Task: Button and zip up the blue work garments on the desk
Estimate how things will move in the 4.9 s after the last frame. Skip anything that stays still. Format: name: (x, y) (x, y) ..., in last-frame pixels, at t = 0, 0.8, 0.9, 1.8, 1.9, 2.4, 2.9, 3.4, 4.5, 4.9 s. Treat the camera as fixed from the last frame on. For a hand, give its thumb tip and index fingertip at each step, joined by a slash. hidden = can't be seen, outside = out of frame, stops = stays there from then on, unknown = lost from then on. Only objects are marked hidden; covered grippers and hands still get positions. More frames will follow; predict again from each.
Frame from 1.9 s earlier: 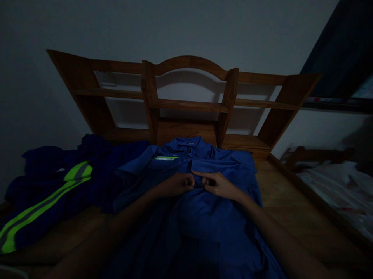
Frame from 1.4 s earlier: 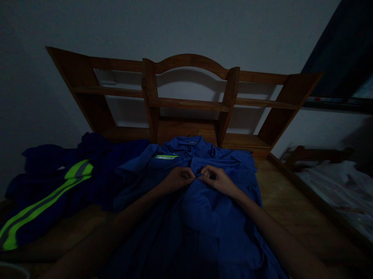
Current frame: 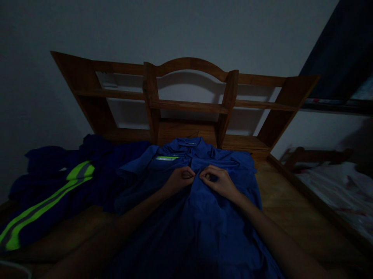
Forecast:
right hand: (204, 178)/(200, 178) (200, 181)/(201, 178) (200, 182)/(201, 178) (200, 182)/(200, 181) (200, 181)/(200, 180) (202, 177)/(202, 181) (202, 176)/(202, 182) (202, 177)/(201, 181) (206, 171)/(205, 174) (202, 177)/(202, 177)

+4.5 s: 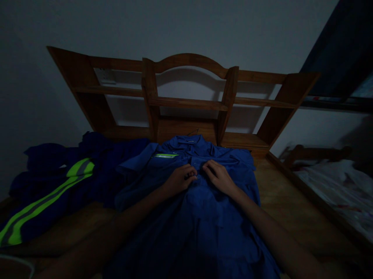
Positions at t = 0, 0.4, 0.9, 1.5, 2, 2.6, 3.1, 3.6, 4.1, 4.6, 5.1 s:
blue short-sleeved work shirt: (195, 203) (195, 203) (195, 203) (195, 203) (195, 204) (193, 204) (193, 206) (196, 185) stops
left hand: (197, 178)/(198, 177) (196, 177)/(197, 176) (195, 179)/(197, 178) (194, 178)/(197, 175) (195, 178)/(197, 175) (193, 173)/(193, 171) (131, 202)/(121, 203) (131, 153)/(130, 151) (197, 173)/(200, 161) (178, 165)/(189, 160) (197, 165)/(191, 162)
right hand: (205, 168)/(204, 171) (201, 174)/(201, 173) (200, 181)/(198, 176) (201, 181)/(199, 174) (200, 181)/(200, 175) (210, 169)/(209, 170) (250, 195)/(255, 198) (263, 157)/(265, 154) (200, 170)/(199, 160) (199, 169)/(193, 163) (205, 168)/(198, 167)

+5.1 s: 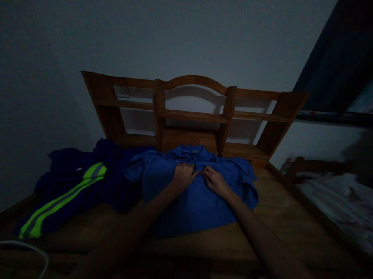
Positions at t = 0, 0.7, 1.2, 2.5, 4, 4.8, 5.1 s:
left hand: (199, 172)/(193, 170) (200, 173)/(205, 170) (203, 178)/(203, 176) (200, 174)/(197, 171) (201, 172)/(197, 172) (200, 172)/(197, 172) (200, 173)/(197, 167)
right hand: (205, 176)/(199, 175) (207, 169)/(210, 165) (209, 170)/(211, 165) (204, 175)/(201, 172) stops

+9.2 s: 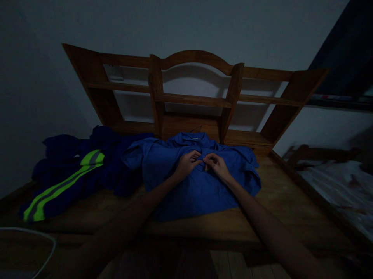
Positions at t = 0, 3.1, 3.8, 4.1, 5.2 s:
blue short-sleeved work shirt: (196, 178) (176, 69) (197, 198) (201, 226) (199, 206)

